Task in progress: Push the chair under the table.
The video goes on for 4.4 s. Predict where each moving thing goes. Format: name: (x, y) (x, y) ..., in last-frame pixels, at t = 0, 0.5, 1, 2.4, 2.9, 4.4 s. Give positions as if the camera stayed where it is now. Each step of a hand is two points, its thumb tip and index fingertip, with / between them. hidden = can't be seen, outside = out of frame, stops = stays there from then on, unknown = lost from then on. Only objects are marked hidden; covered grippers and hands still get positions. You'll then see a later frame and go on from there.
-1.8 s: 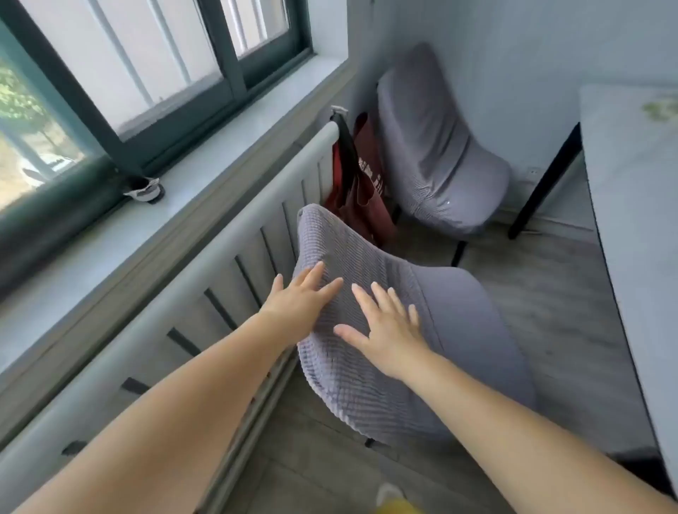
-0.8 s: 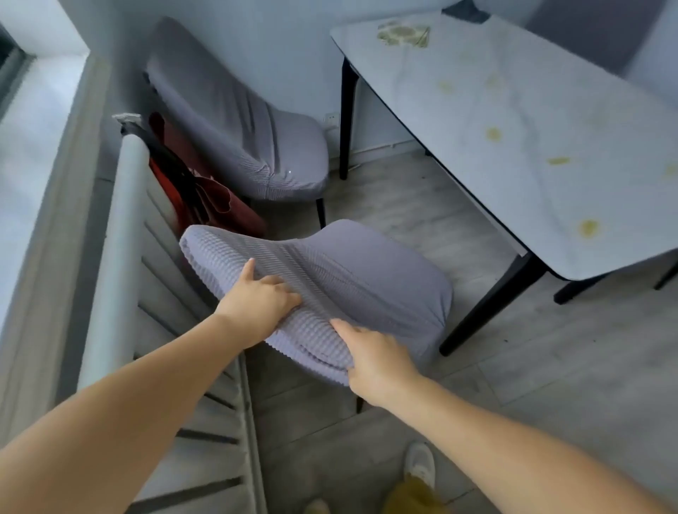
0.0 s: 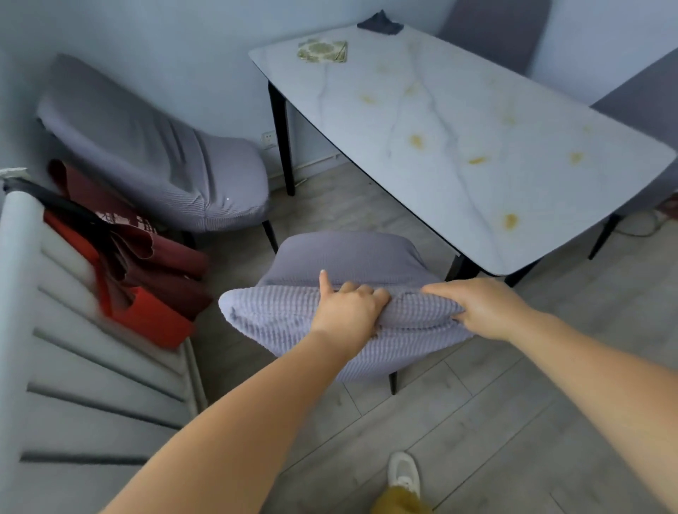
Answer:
chair with gray-purple cover: (355, 307) (357, 321) (350, 319) (295, 257) (305, 233) (342, 154)
left hand: (372, 319)/(376, 297) (283, 360)/(278, 302) (272, 337)/(277, 317) (207, 262)/(228, 222) (227, 216)/(248, 195) (311, 153)/(328, 136)
right hand: (450, 310)/(414, 290) (441, 343)/(441, 323) (445, 359)/(444, 340) (327, 313)/(329, 287) (326, 284)/(332, 258) (372, 213)/(384, 187)

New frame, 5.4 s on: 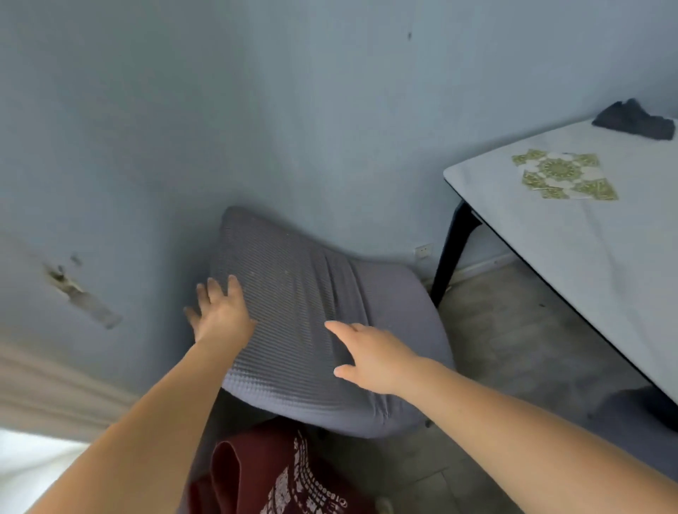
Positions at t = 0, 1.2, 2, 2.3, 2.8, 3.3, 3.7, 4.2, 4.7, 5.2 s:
chair with gray-purple cover: (312, 318) (371, 326) (450, 329) (433, 342) (457, 354) (467, 348) (458, 344) (426, 357) (420, 359) (426, 353)
left hand: (253, 317)/(225, 273) (401, 253)/(383, 267) (465, 201)/(531, 169) (459, 219)/(482, 212) (469, 227)/(484, 219) (492, 227)/(511, 220) (475, 232)/(495, 221) (387, 276)/(413, 269) (349, 300)/(380, 297) (370, 274)/(398, 274)
right hand: (332, 364)/(323, 314) (389, 304)/(405, 282) (627, 339)/(646, 315) (569, 352)/(601, 327) (617, 329)/(636, 323) (630, 339)/(642, 333) (553, 370)/(591, 311) (471, 375)/(475, 334) (427, 406)/(428, 347) (448, 377)/(452, 324)

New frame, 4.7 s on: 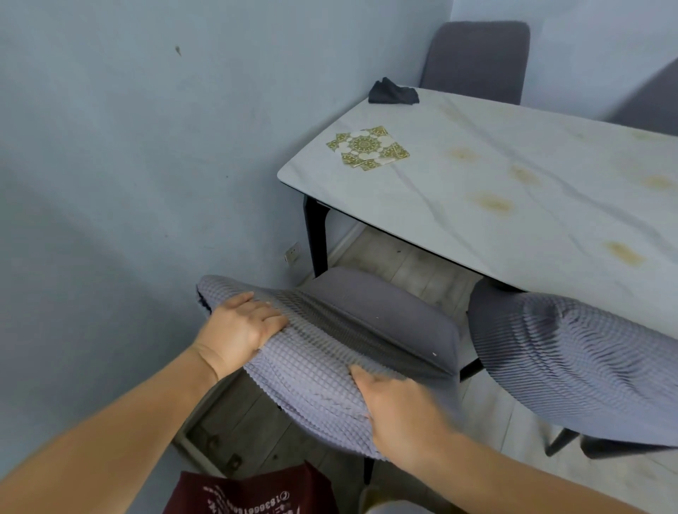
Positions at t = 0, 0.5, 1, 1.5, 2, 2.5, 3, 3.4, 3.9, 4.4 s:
chair with gray-purple cover: (339, 350) (342, 341) (348, 323) (359, 298) (362, 286) (362, 284) (358, 284) (358, 283) (366, 289) (368, 290)
left hand: (249, 345)/(280, 325) (257, 307)/(285, 294) (270, 299)/(290, 290) (299, 278)/(314, 269) (308, 248)/(319, 244) (311, 242)/(322, 234) (305, 250)/(321, 239) (313, 242)/(331, 239) (316, 238)/(337, 240) (324, 237)/(343, 238)
right hand: (370, 398)/(346, 346) (374, 362)/(354, 314) (383, 346)/(361, 304) (406, 317)/(384, 278) (397, 286)/(381, 251) (388, 280)/(379, 249) (373, 285)/(374, 261) (374, 284)/(375, 259) (386, 275)/(377, 247) (391, 275)/(382, 244)

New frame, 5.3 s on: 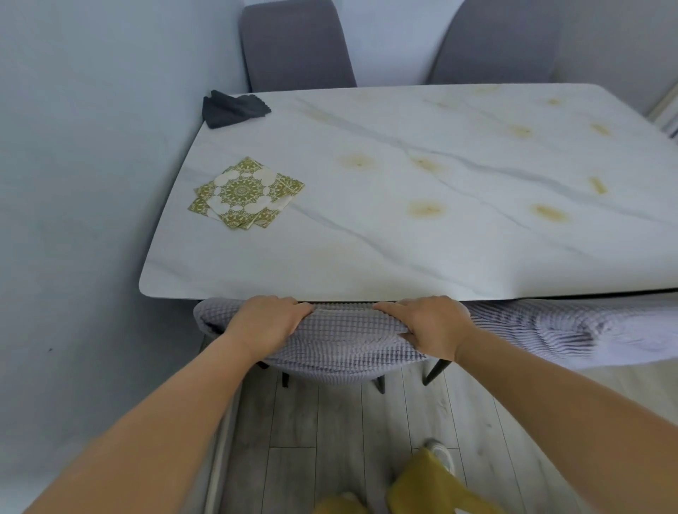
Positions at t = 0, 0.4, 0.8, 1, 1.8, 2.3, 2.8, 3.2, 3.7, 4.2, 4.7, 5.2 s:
chair with gray-purple cover: (339, 341) (354, 345) (418, 187) stops
chair with torn gray-purple cover: (498, 42) (498, 42) (498, 42) (498, 42) (498, 42) (498, 42) (498, 42) (498, 42) (498, 42) (498, 42) (498, 42) (530, 17)
left hand: (296, 318)/(313, 304) (340, 363)/(332, 299) (520, 280)/(497, 245) (617, 253)/(597, 231) outside outside outside outside/(671, 48) (635, 7)/(618, 8) outside (540, 12)/(525, 11) (545, 15)/(531, 12)
right hand: (392, 326)/(368, 295) (428, 348)/(417, 294) (601, 286)/(582, 248) outside outside outside outside outside (648, 4)/(633, 7) outside outside (500, 7)/(505, 12)

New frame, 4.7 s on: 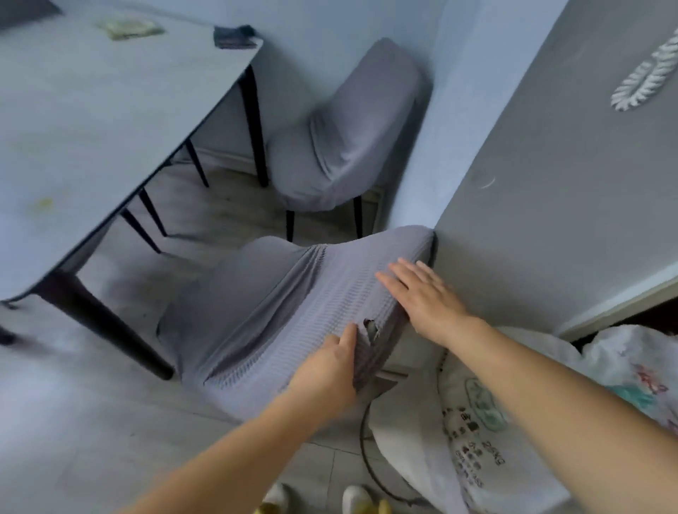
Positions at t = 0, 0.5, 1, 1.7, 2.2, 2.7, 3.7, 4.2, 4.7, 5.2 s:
chair with torn gray-purple cover: (297, 318) (301, 305) (263, 295) (249, 267) (257, 245) (264, 223) (238, 194) (220, 192) (219, 172) (220, 169)
left hand: (349, 378)/(353, 326) (315, 368)/(326, 323) (208, 336)/(235, 291) (217, 318)/(238, 273) (244, 282)/(253, 240) (273, 265)/(276, 229) (225, 240)/(240, 197) (224, 234)/(229, 197) (236, 216)/(233, 177) (255, 195)/(241, 189)
right hand: (411, 290)/(380, 260) (398, 291)/(369, 289) (315, 263)/(289, 262) (304, 246)/(292, 249) (310, 220)/(296, 224) (318, 196)/(306, 199) (297, 166)/(280, 171) (279, 163)/(263, 170) (273, 142)/(259, 147) (274, 149)/(258, 152)

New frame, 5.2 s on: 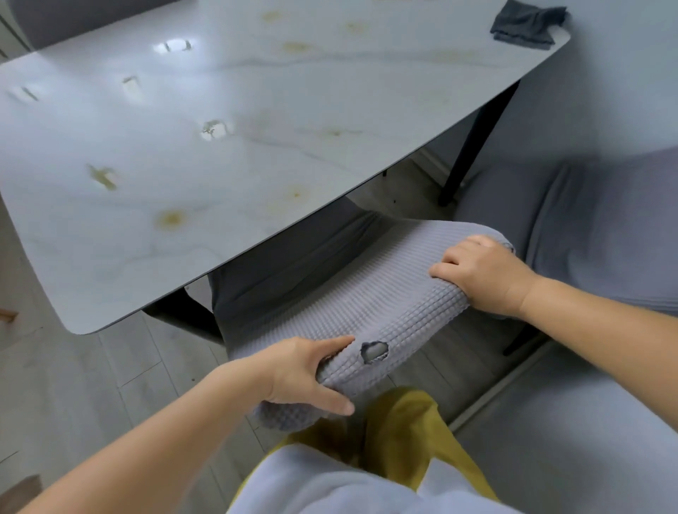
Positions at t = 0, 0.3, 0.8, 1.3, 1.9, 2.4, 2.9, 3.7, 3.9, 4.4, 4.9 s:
chair with torn gray-purple cover: (344, 302) (358, 305) (358, 302) (356, 299) (327, 273) (334, 272) (425, 175) stops
chair with gray-purple cover: (588, 228) (588, 228) (588, 228) (588, 228) (588, 228) (588, 228) (588, 228) (588, 228) (639, 235) (604, 190) (575, 183)
left hand: (356, 402)/(358, 335) (358, 331)/(353, 331) (382, 379)/(365, 324) (372, 376)/(362, 315) (329, 325)/(322, 281) (358, 299)/(325, 284) (480, 188)/(458, 179) (677, 197)/(667, 185) outside/(675, 196) (663, 230)/(670, 195) (677, 216)/outside
right hand: (452, 283)/(426, 270) (450, 311)/(413, 289) (458, 310)/(405, 301) (453, 304)/(399, 297) (412, 261)/(360, 261) (413, 262)/(379, 249) (579, 202)/(552, 185) outside outside outside outside

